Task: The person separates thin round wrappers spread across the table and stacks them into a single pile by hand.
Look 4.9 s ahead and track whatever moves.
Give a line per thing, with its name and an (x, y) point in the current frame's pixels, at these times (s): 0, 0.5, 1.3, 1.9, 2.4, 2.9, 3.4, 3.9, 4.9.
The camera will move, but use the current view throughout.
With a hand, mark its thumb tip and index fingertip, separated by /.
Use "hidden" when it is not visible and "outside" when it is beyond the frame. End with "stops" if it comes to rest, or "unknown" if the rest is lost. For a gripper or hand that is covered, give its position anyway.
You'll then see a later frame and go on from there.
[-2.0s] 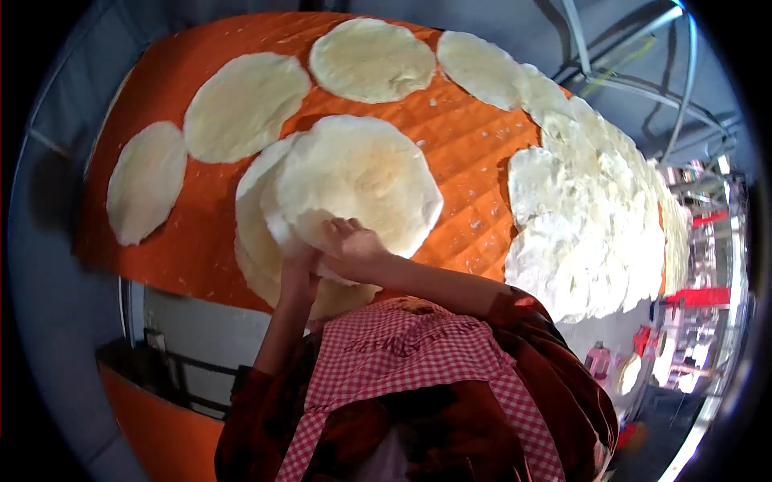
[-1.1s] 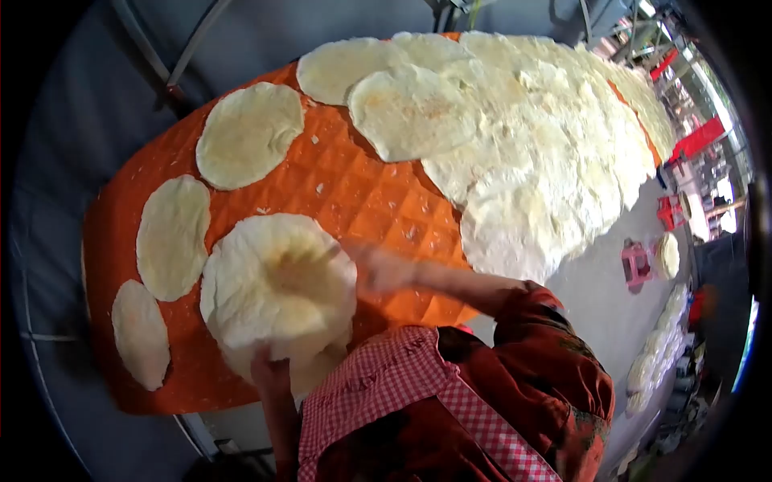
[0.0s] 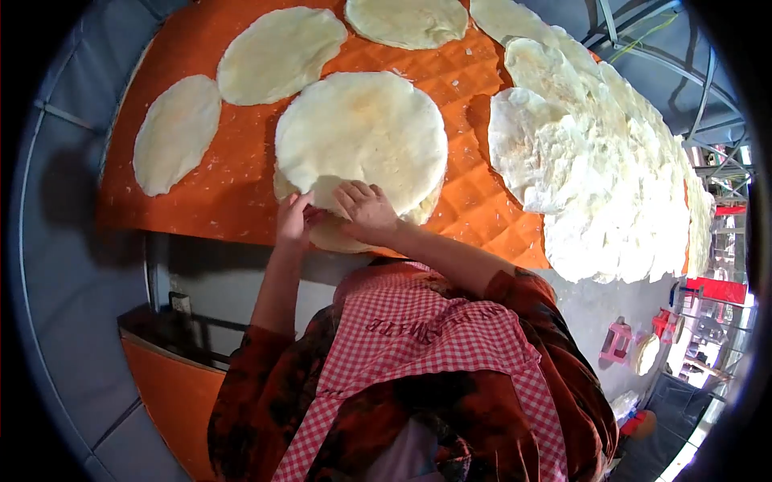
thin round wrapper: (359, 139) (336, 137) (357, 130) (336, 130) (355, 131) (456, 131) (521, 183) (513, 226) (513, 226)
thin round wrapper: hidden hidden hidden hidden hidden (297, 151) (303, 150) (323, 123) (532, 116)
left hand: (307, 193)/(311, 187) (300, 177)/(327, 164) (293, 145)/(321, 138) (258, 137)/(297, 132) (299, 165)/(308, 156) (236, 180)/(244, 178) (237, 164)/(243, 154) (250, 121)/(263, 112) (258, 191)/(266, 190)
right hand: (347, 214)/(344, 190) (332, 195)/(328, 191) (331, 208)/(322, 166) (300, 171)/(303, 154) (312, 175)/(323, 170) (523, 169)/(521, 169) (580, 238)/(580, 243) (303, 149)/(300, 135) (555, 150)/(556, 152)

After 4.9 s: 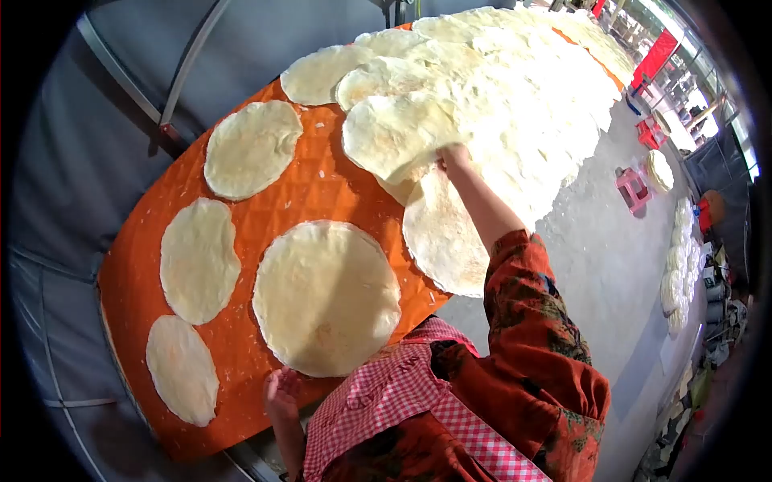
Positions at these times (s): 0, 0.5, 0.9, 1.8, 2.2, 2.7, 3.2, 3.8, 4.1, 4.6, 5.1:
thin round wrapper: (326, 298) (326, 298) (281, 323) (231, 337) (289, 320) (307, 305) (281, 307) (346, 267) (375, 250) (344, 261) (344, 261)
thin round wrapper: hidden hidden hidden hidden hidden hidden hidden (272, 346) (269, 343) (275, 331) (324, 121)
left hand: (272, 377)/(277, 371) (280, 386)/(281, 379) (273, 363)/(286, 352) (217, 364)/(232, 338) (252, 361)/(266, 342) (272, 339)/(271, 328) (246, 352)/(247, 343) (237, 394)/(241, 380) (229, 386)/(229, 372) (231, 365)/(232, 356) (226, 341)/(226, 340)
right hand: (438, 145)/(440, 146) (405, 226)/(402, 216) (324, 378)/(301, 345) (182, 283)/(166, 276) (286, 364)/(276, 331) (285, 337)/(287, 318) (292, 281)/(294, 281) (373, 221)/(369, 218) (425, 214)/(426, 200) (252, 358)/(247, 343) (348, 111)/(347, 95)

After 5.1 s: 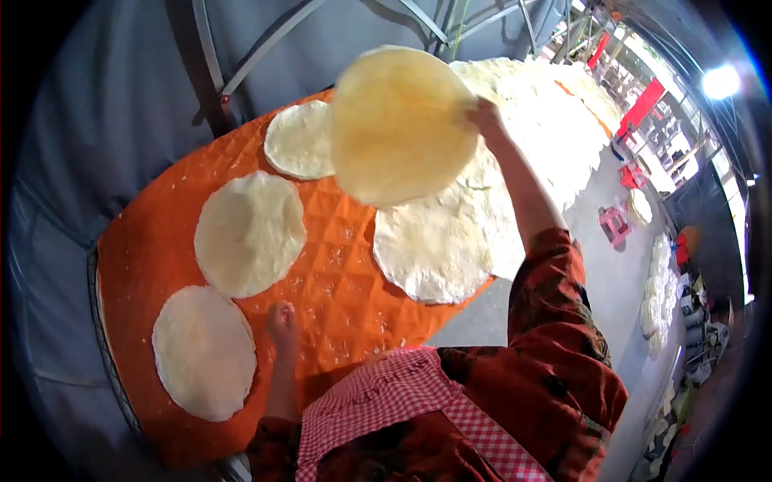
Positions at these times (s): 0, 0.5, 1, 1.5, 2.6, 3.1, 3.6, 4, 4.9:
thin round wrapper: (404, 127) (411, 151) stops
thin round wrapper: (302, 140) (302, 140) (307, 135) (253, 264) (268, 294) (265, 294) (259, 291) (261, 221) (329, 112)
thin round wrapper: hidden hidden hidden hidden hidden hidden hidden (271, 319) (241, 303)
left hand: (291, 308)/(291, 308) (303, 301)/(300, 300) (302, 303)/(297, 298) (218, 333)/(232, 312) (232, 353)/(243, 341) (246, 350)/(249, 344) (253, 343)/(251, 345) (256, 365)/(248, 361) (239, 355)/(245, 347)
right hand: (463, 117)/(461, 107) (361, 160)/(365, 162) (318, 113)/(321, 112) (255, 314)/(253, 302) (298, 257)/(299, 235) (286, 256)/(284, 252) (261, 350)/(255, 335) (262, 165)/(264, 159) (268, 352)/(258, 339)

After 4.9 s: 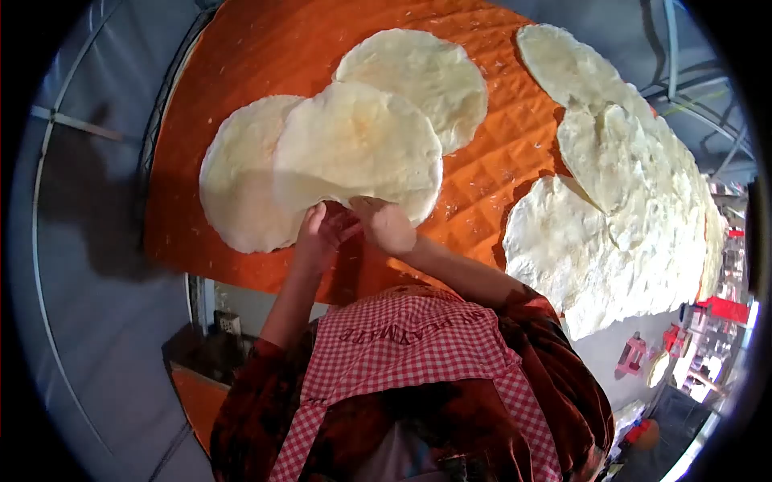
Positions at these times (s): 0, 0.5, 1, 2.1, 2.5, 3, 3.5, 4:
thin round wrapper: (358, 154) (501, 60) (541, 126) stops
thin round wrapper: (416, 82) (416, 82) (420, 85) (304, 178) (311, 173) (328, 168) (402, 29) (491, 39)
left hand: (317, 208)/(331, 203) (346, 232)/(344, 228) (355, 238)/(348, 229) (268, 218)/(293, 201) (289, 223)/(298, 203) (308, 224)/(305, 212) (284, 239)/(283, 236) (301, 236)/(296, 225)
right hand: (354, 228)/(354, 207) (597, 101)/(593, 96) (470, 139)/(473, 140) (315, 248)/(314, 208) (319, 239)/(319, 201) (341, 226)/(328, 205) (489, 4)/(485, 2) (397, 205)/(389, 186)

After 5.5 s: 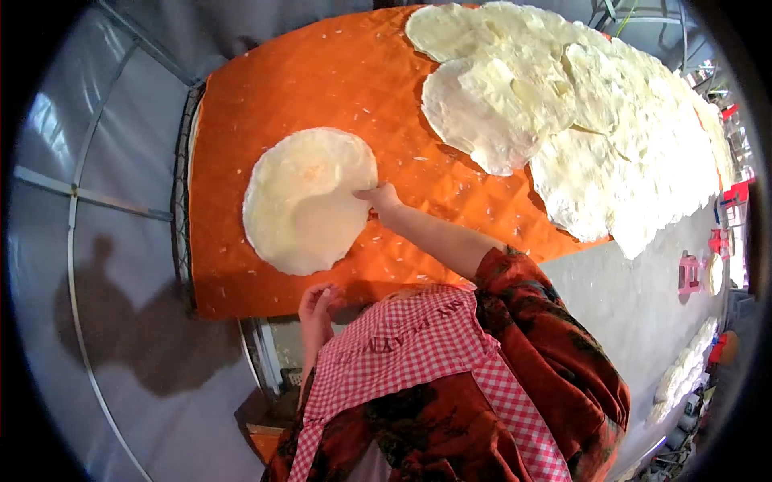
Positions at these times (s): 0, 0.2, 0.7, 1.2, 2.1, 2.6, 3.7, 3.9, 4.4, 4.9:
thin round wrapper: (310, 200) (287, 190) (278, 227) (475, 171) (630, 213) hidden hidden hidden hidden hidden
left hand: (323, 292)/(324, 285) (269, 277)/(274, 268) (238, 255)/(263, 236) (281, 249)/(299, 238) (537, 287)/(537, 281) (663, 244)/(662, 242) (702, 176)/(701, 176) (708, 167)/(707, 168) (707, 148)/(705, 150) (701, 139)/(700, 140)
right hand: (356, 191)/(360, 193) (312, 145)/(313, 141) (272, 216)/(272, 210) (539, 233)/(541, 238) (550, 343)/(546, 343) (582, 384)/(581, 387) (693, 233)/(693, 233) (697, 227)/(696, 227) (701, 151)/(700, 151) (707, 133)/(706, 133)

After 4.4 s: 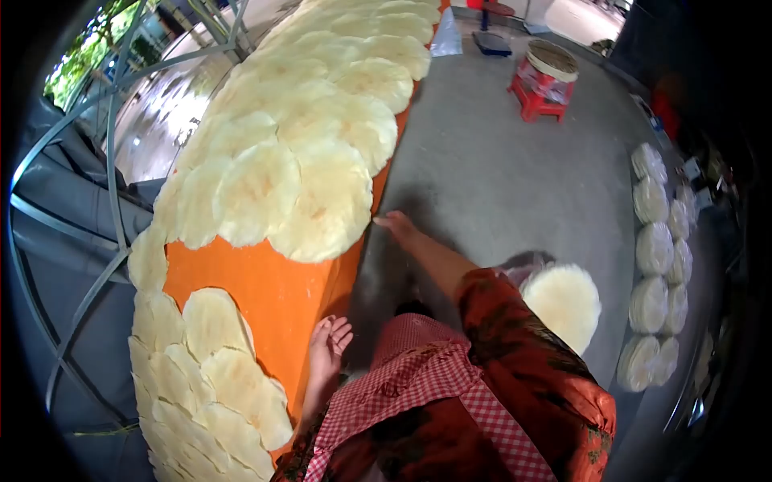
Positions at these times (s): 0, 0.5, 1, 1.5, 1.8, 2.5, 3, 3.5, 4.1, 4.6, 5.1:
stack of thin round wrappers: (323, 202) (339, 132) (348, 119) (375, 85) (371, 64) (401, 35) (405, 27) (407, 9) outside outside outside
left hand: (325, 322)/(334, 318) (348, 196)/(355, 191) (355, 136)/(359, 136) (389, 103)/(392, 109) (395, 76)/(400, 82) (414, 28)/(414, 37) (425, 33)/(424, 38) (424, 15)/(424, 21) (429, 2)/(430, 5) outside outside
right hand: (378, 225)/(380, 225) (362, 112)/(365, 109) (379, 94)/(379, 97) (382, 58)/(379, 55) (375, 37)/(372, 41) (391, 23)/(388, 27) (400, 10)/(396, 13) outside outside outside outside

